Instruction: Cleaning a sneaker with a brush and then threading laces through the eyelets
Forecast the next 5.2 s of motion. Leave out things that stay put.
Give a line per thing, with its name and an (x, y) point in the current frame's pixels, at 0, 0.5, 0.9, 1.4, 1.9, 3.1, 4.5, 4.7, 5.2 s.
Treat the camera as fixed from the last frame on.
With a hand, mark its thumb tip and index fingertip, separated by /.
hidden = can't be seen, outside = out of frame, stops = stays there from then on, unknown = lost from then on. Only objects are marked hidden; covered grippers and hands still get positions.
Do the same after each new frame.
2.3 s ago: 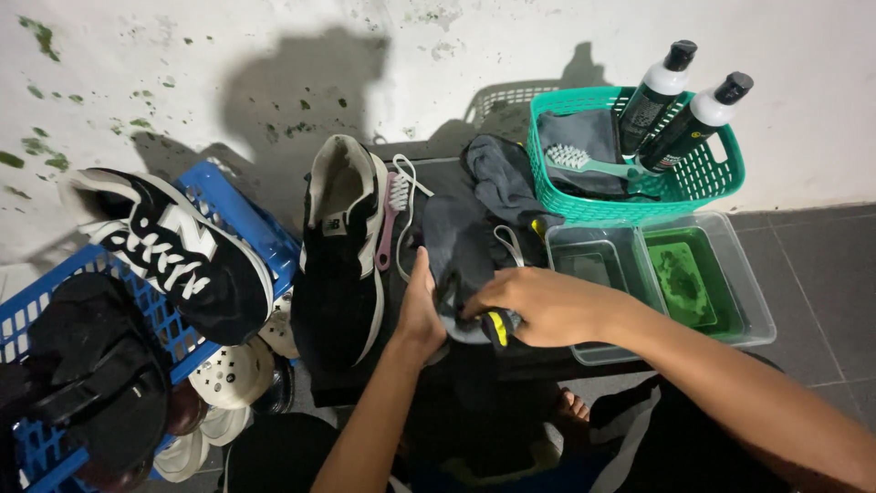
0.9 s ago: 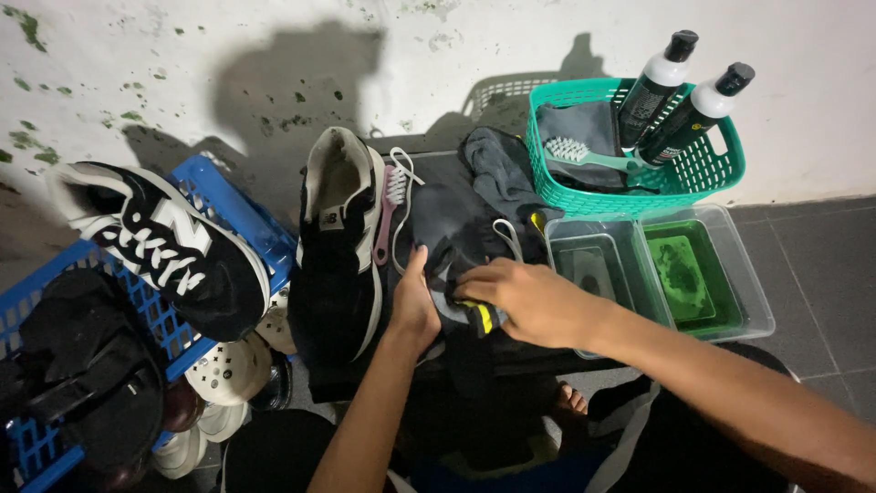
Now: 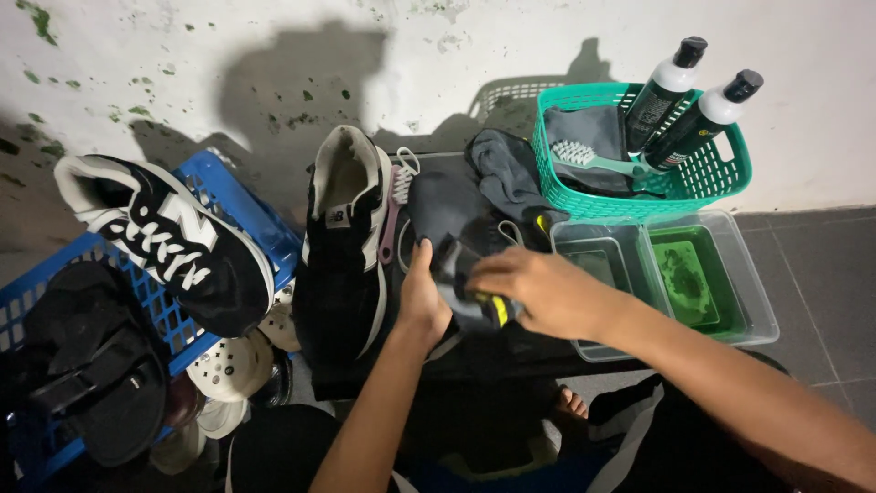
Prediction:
black insole: (456, 260) (455, 262) (460, 264) (466, 285) (456, 247) (456, 244) (448, 230) stops
gray cloth with yellow trim: (479, 294) (501, 294) (480, 305) (502, 260) (488, 327) (512, 237) (515, 284) (504, 266) (514, 302)
left hand: (427, 236)/(413, 240) (417, 228)/(425, 241) (435, 222)/(418, 228) (440, 231)/(426, 240) (442, 226)/(446, 231) (442, 230)/(440, 217) (434, 229)/(428, 215) stops
right hand: (522, 306)/(473, 287) (530, 299)/(490, 280) (522, 311)/(473, 297) (533, 260)/(492, 239) (529, 332)/(488, 332) (537, 249)/(498, 214) (523, 285)/(483, 264) (531, 283)/(487, 258) (526, 312)/(508, 300)

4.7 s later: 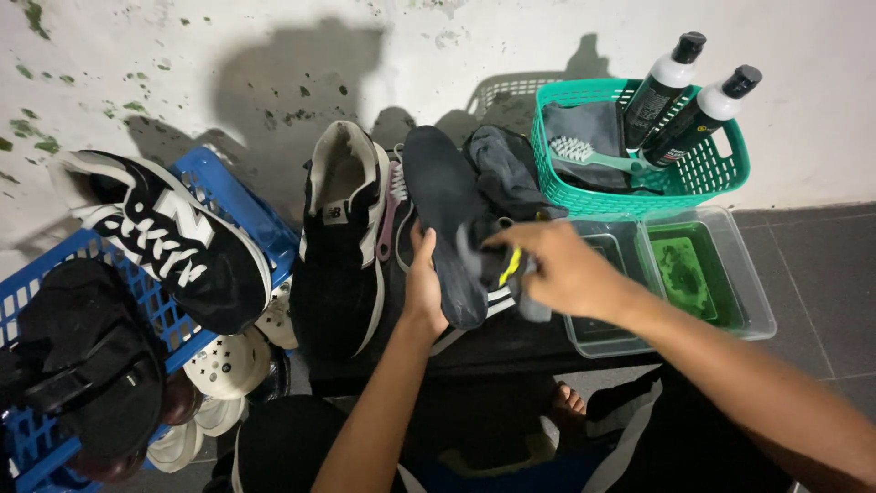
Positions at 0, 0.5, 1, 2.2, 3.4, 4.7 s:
gray cloth with yellow trim: (502, 262) (512, 298) (492, 316) (482, 284) (499, 323) (478, 273)
right hand: (529, 278)/(485, 254) (524, 307)/(506, 295) (514, 319)/(480, 312) (517, 292)/(470, 264) (523, 331)/(493, 328) (518, 294)/(475, 266)

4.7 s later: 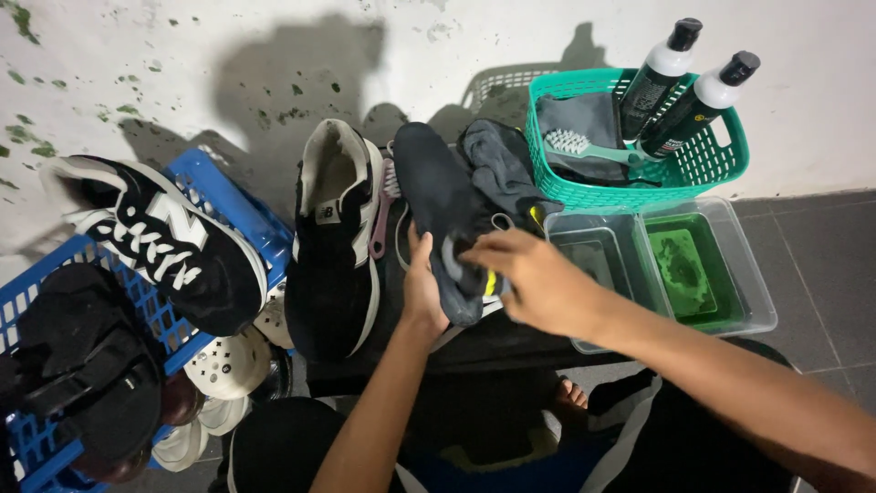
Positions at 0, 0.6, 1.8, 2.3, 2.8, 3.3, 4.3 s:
black insole: (442, 220) (449, 221) (482, 275) (484, 257) (483, 231) (481, 238) (489, 254)
gray cloth with yellow trim: (474, 270) (510, 312) (504, 233) (494, 213) (482, 261) (509, 326) (497, 249)
left hand: (427, 228)/(416, 211) (431, 233)/(426, 219) (461, 260)/(472, 239) (459, 256)/(465, 235) (436, 248)/(458, 240) (407, 248)/(454, 228) (447, 248)/(496, 258)
right hand: (514, 290)/(471, 263) (494, 315)/(487, 318) (529, 227)/(503, 196) (530, 224)/(489, 188) (515, 278)/(468, 258) (493, 317)/(477, 321) (518, 239)/(509, 206)

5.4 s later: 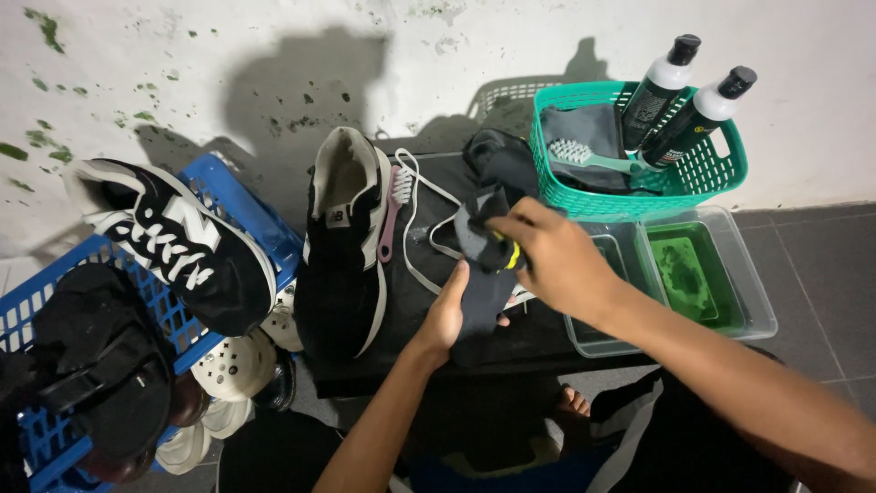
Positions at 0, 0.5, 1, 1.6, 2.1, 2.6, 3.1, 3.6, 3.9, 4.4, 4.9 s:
black insole: (489, 278) (494, 239) (491, 242) (493, 277) (497, 254) (484, 261) (473, 273) (461, 315) (449, 326) (446, 330) (446, 346)
gray cloth with yellow trim: (487, 236) (479, 263) (507, 325) (509, 231) (536, 170) (485, 246) (523, 271) (531, 212) (512, 180) (458, 167) (462, 191)
left hand: (468, 264)/(479, 252) (461, 256)/(489, 262) (423, 263)/(463, 247) (450, 262)/(490, 254) (460, 260)/(500, 279) (453, 248)/(500, 269) (448, 259)/(478, 262) (456, 310)/(459, 280) (442, 319)/(442, 286) (442, 322)/(441, 288) (426, 346)/(433, 312)
right hand: (527, 267)/(494, 230) (512, 295)/(486, 271) (509, 309)/(493, 302) (537, 225)/(518, 192) (573, 192)/(548, 139) (515, 281)/(487, 259) (529, 268)/(508, 245) (547, 208)/(518, 179) (526, 181)/(493, 153) (476, 168)/(445, 138) (488, 227)/(450, 182)

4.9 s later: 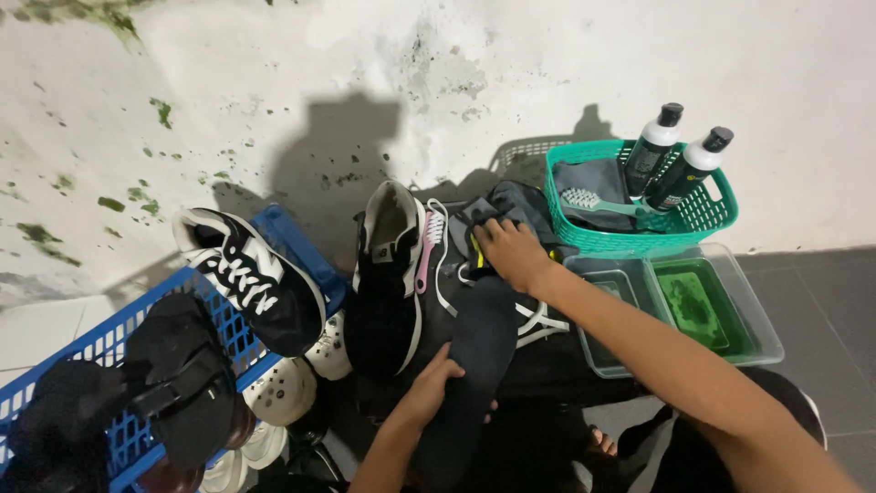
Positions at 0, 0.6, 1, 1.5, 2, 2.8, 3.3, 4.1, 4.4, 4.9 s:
black insole: (474, 370) (487, 336) (514, 280) (495, 272) (503, 259) (500, 265) (502, 260) (511, 240) (516, 229) (513, 197)
black sneaker without laces: (385, 279) (385, 279) (385, 279) (385, 279) (385, 279) (389, 281) (388, 280) (404, 281) (412, 292) (416, 315)
left hand: (456, 368)/(461, 340) (480, 338)/(468, 304) (494, 278)/(478, 269) (487, 291)/(487, 283) (467, 305)/(463, 293) (371, 267)/(379, 239) (382, 266)/(386, 249) (408, 250)/(388, 254) (403, 269)/(398, 269) (394, 298)/(404, 297)
right hand: (509, 265)/(475, 226) (517, 282)/(518, 266) (517, 285)/(514, 258) (521, 313)/(509, 237) (546, 298)/(527, 224) (540, 296)/(518, 226) (551, 293)/(525, 227) (554, 281)/(533, 205) (558, 274)/(537, 193) (519, 230)/(475, 182)

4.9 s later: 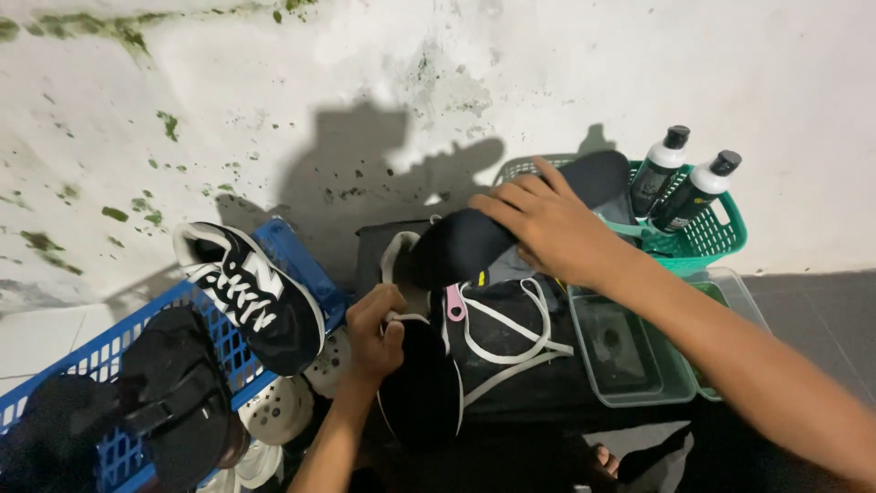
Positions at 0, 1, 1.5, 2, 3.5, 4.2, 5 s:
black insole: (517, 219) (438, 186) (427, 191) (426, 217) (426, 265) (420, 284) (424, 309)
left hand: (394, 323)/(405, 320) (419, 331)/(390, 319) (415, 336)/(389, 320) stops
right hand: (523, 253)/(479, 203) (411, 212)/(406, 226) (414, 220)/(402, 238) (413, 238)/(415, 254) (440, 281)/(410, 285) (442, 283)/(410, 283) (444, 307)/(424, 299)

